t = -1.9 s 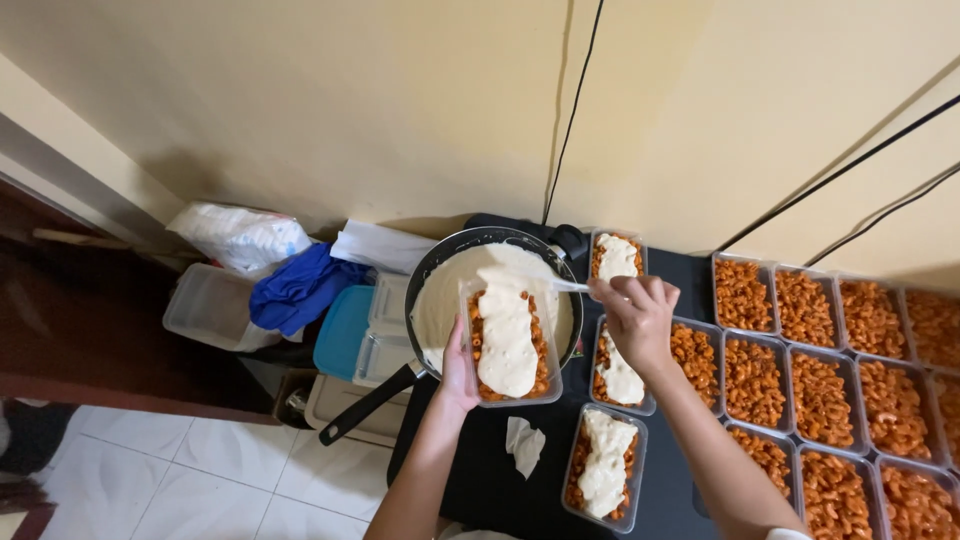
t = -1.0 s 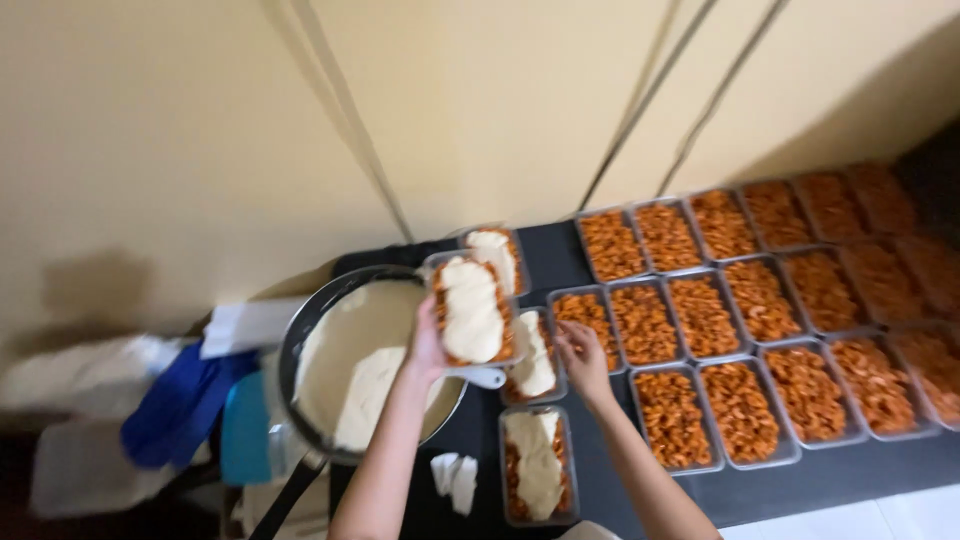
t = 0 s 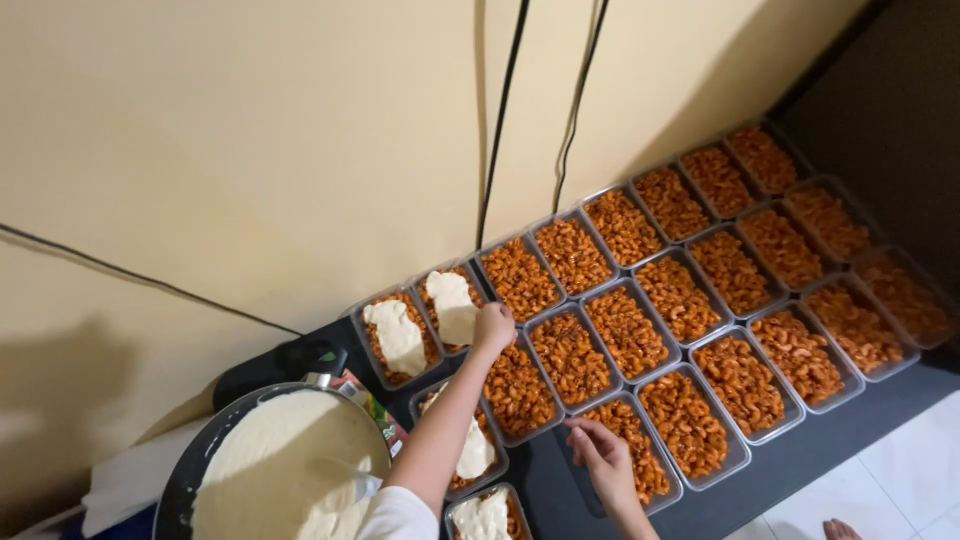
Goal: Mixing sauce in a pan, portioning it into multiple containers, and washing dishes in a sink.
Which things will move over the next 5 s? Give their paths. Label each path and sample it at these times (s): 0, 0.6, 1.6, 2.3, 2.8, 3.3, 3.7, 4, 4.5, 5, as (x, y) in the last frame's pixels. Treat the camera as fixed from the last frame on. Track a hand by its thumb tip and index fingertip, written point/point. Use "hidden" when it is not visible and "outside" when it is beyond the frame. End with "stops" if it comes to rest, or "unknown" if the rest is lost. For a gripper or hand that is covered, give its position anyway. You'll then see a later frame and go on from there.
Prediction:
white plastic serving spoon: (367, 486) (367, 486) (327, 508) (329, 471) (306, 474) (325, 527) (305, 501) (283, 498) (291, 481) (339, 423)
clear tub of macaroni: (521, 279) (519, 278) outside outside outside outside outside outside outside outside
left hand: (508, 309)/(515, 321) (501, 296)/(502, 306) outside outside outside outside outside outside outside outside
right hand: (578, 427)/(565, 421) (569, 448)/(556, 442) outside (358, 495)/(347, 473) (345, 521)/(326, 495) outside/(337, 534) (345, 520)/(320, 521) (341, 516)/(317, 522) (346, 497)/(323, 503) (384, 450)/(364, 435)

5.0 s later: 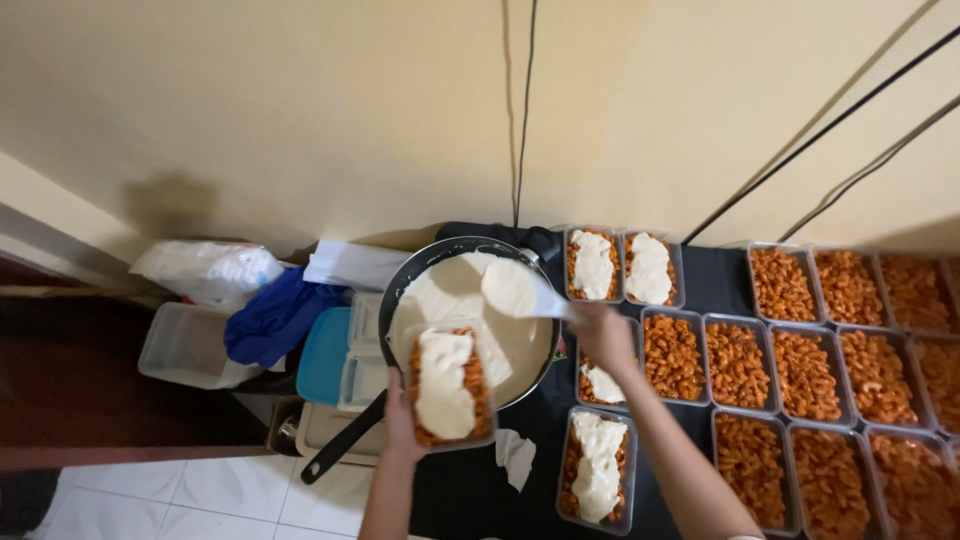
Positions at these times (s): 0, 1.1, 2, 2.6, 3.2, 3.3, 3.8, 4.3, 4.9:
white plastic serving spoon: (531, 295) (514, 341) (514, 341) (510, 337) (470, 328) (474, 317) (488, 347) (492, 336) (482, 314)
clear tub of macaroni: (450, 386) (714, 280) stops
clear tub of macaroni: (674, 355) (674, 355) (653, 363) (390, 399) (322, 422) (329, 408) (434, 350) (453, 355) (455, 375)
left hand: (394, 369)/(439, 355) (700, 258)/(689, 267) (584, 368)/(586, 359) (331, 406)/(364, 368) (251, 437)/(305, 401) (254, 403)/(313, 382) (374, 327)/(408, 326) (388, 328)/(432, 327) (390, 344)/(440, 341)

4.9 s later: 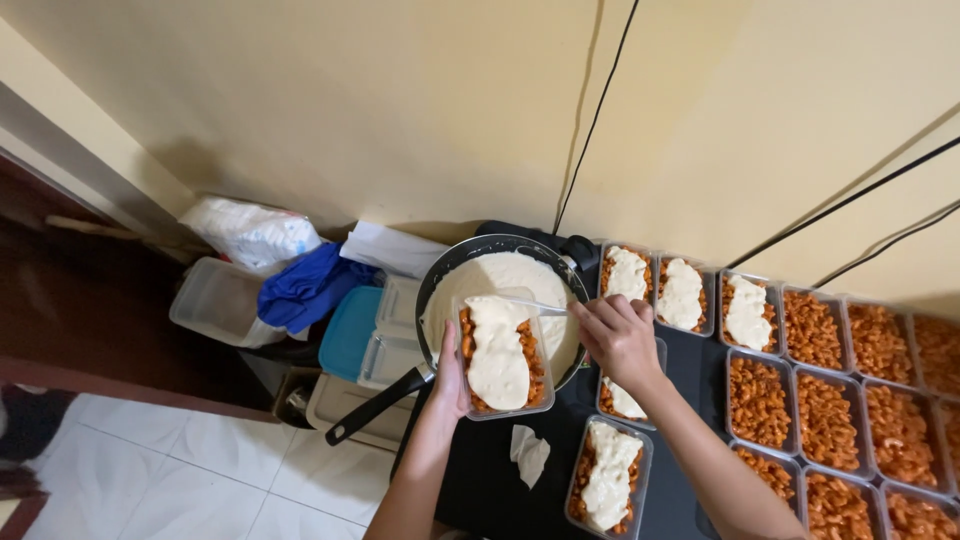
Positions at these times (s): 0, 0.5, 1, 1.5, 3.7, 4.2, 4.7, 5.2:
white plastic serving spoon: (528, 305) (541, 306) (559, 359) (559, 365) (559, 365) (559, 365) (559, 365) (538, 351)
clear tub of macaroni: (501, 355) (495, 374) (502, 368) (698, 444) (692, 398) stops
clear tub of macaroni: (763, 482) (763, 482) (763, 482) (763, 482) (763, 482) (768, 524) (709, 518) (432, 425)
left hand: (445, 315)/(486, 324) (443, 333)/(479, 342) (478, 322)/(501, 335) (699, 403)/(719, 424) unknown
right hand: (581, 322)/(578, 315) (585, 328)/(583, 318) (586, 391)/(587, 364) (726, 499)/(718, 485) outside outside outside (569, 372)/(562, 345)

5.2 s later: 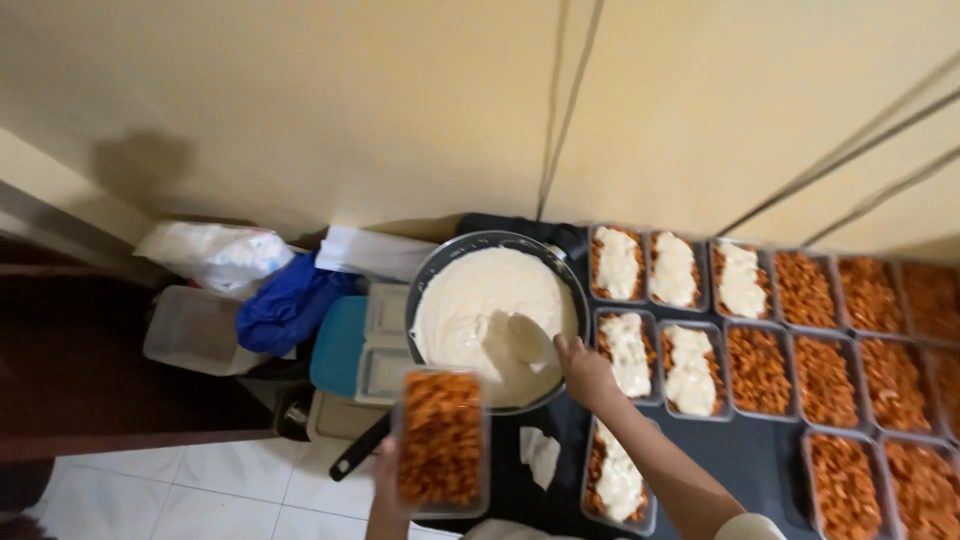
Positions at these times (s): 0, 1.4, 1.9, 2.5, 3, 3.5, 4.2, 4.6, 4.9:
white plastic serving spoon: (537, 343) (515, 340) (514, 304) (529, 285) (558, 349) (565, 352) (565, 352) (544, 354) (517, 337)
clear tub of macaroni: (441, 440) (480, 321) (477, 337) (477, 357) (487, 377) (728, 489) (702, 472) stops
clear tub of macaroni: (845, 484) (845, 484) (845, 484) (845, 484) (845, 484) (832, 476) (714, 497) (495, 432) (412, 403)
left hand: (393, 439)/(427, 423) (424, 303)/(471, 308) (419, 311)/(471, 316) (424, 319)/(476, 326) (449, 354)/(486, 349) (700, 451)/(723, 469) (641, 409)/(689, 452) (457, 411)/(493, 404) (360, 394)/(404, 374)
right hand: (571, 361)/(561, 335) (560, 358)/(550, 328) (567, 321)/(550, 304) (579, 315)/(570, 290) (598, 367)/(596, 349) (834, 530)/(814, 530) (785, 502)/(785, 498) (572, 380)/(573, 359) (532, 342)/(525, 326)

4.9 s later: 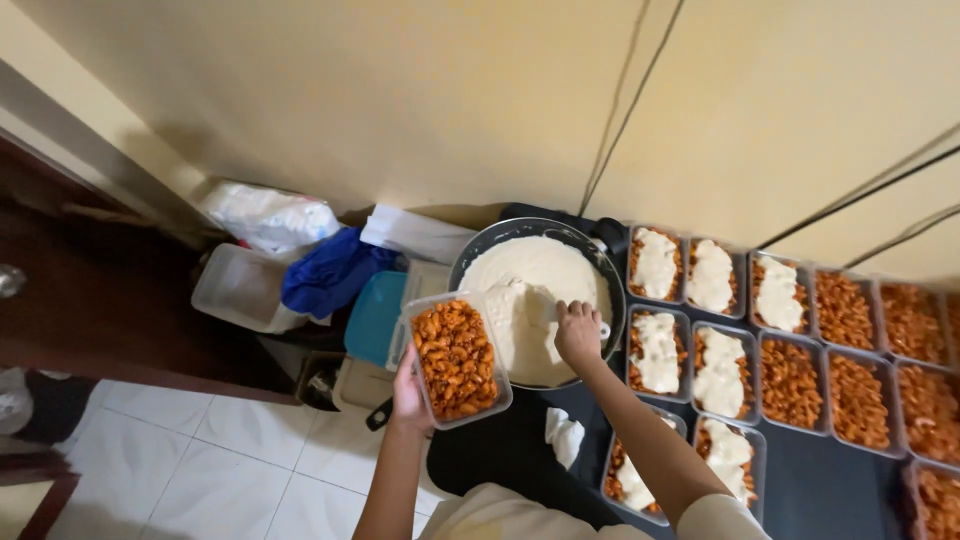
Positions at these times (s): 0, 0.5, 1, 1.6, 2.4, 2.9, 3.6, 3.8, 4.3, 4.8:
white plastic serving spoon: (552, 320) (524, 307) (558, 299) (559, 271) (567, 264) (602, 263) (607, 298) (575, 290) (568, 280) (605, 292)
clear tub of macaroni: (456, 359) (406, 316) (509, 287) (526, 303) (532, 314) (508, 317) (481, 314) (520, 329) (531, 329) (514, 330)
left hand: (410, 341)/(450, 332) (359, 305)/(397, 294) (468, 260)/(506, 268) (478, 265)/(528, 278) (490, 268)/(536, 280) (469, 278)/(508, 291) (442, 279)/(480, 290) (484, 280)/(525, 296) (492, 282)/(535, 299) (479, 287)/(521, 299)
right hand: (565, 327)/(559, 311) (550, 336)/(551, 315) (598, 326)/(593, 297) (615, 291)/(597, 273) (629, 286)/(607, 269) (634, 303)/(636, 281) (631, 337)/(633, 313) (623, 320)/(618, 304) (630, 316)/(609, 296) (633, 332)/(633, 316)

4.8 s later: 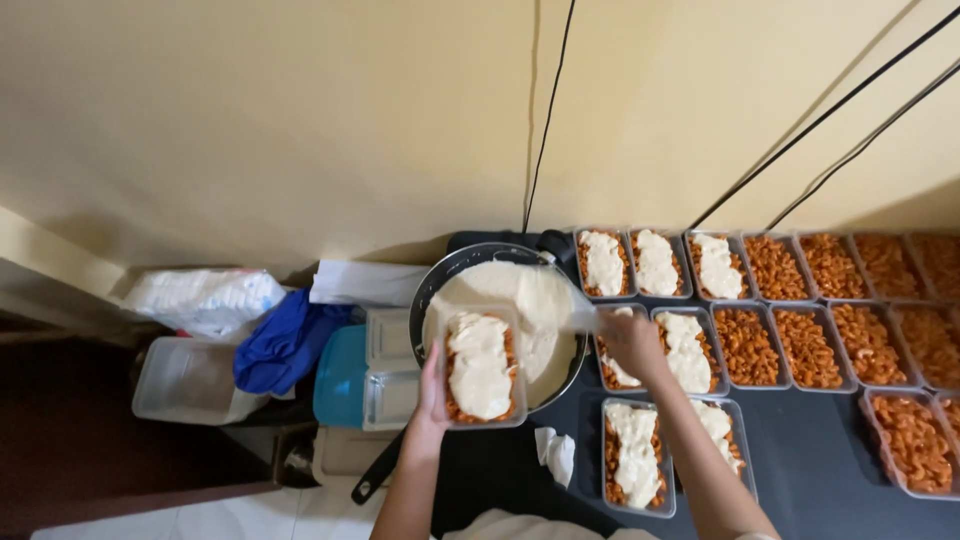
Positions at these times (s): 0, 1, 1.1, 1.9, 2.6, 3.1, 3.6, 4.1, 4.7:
white plastic serving spoon: (561, 305) hidden hidden (566, 354) (566, 354) (566, 354) (566, 354) (517, 327) (508, 301)
clear tub of macaroni: (482, 366) (595, 377) (609, 383) (820, 381) (823, 452) (791, 439) stops
clear tub of macaroni: (915, 441) (915, 441) (915, 441) (915, 441) (915, 441) (909, 439) (672, 461) (428, 418) (402, 354)
left hand: (437, 333)/(482, 333) (582, 332)/(631, 349) (603, 335)/(649, 352) (825, 347)/(840, 353) (855, 423)/(823, 427) (823, 410)/(787, 399) (630, 429)/(649, 436) (369, 427)/(408, 394) (337, 349)/(375, 339)
right hand: (596, 337)/(593, 322) (635, 409)/(646, 366) (655, 414)/(663, 374) outside outside (923, 487)/(913, 491) (721, 394)/(730, 414) (553, 342)/(541, 330) (549, 326)/(542, 305)

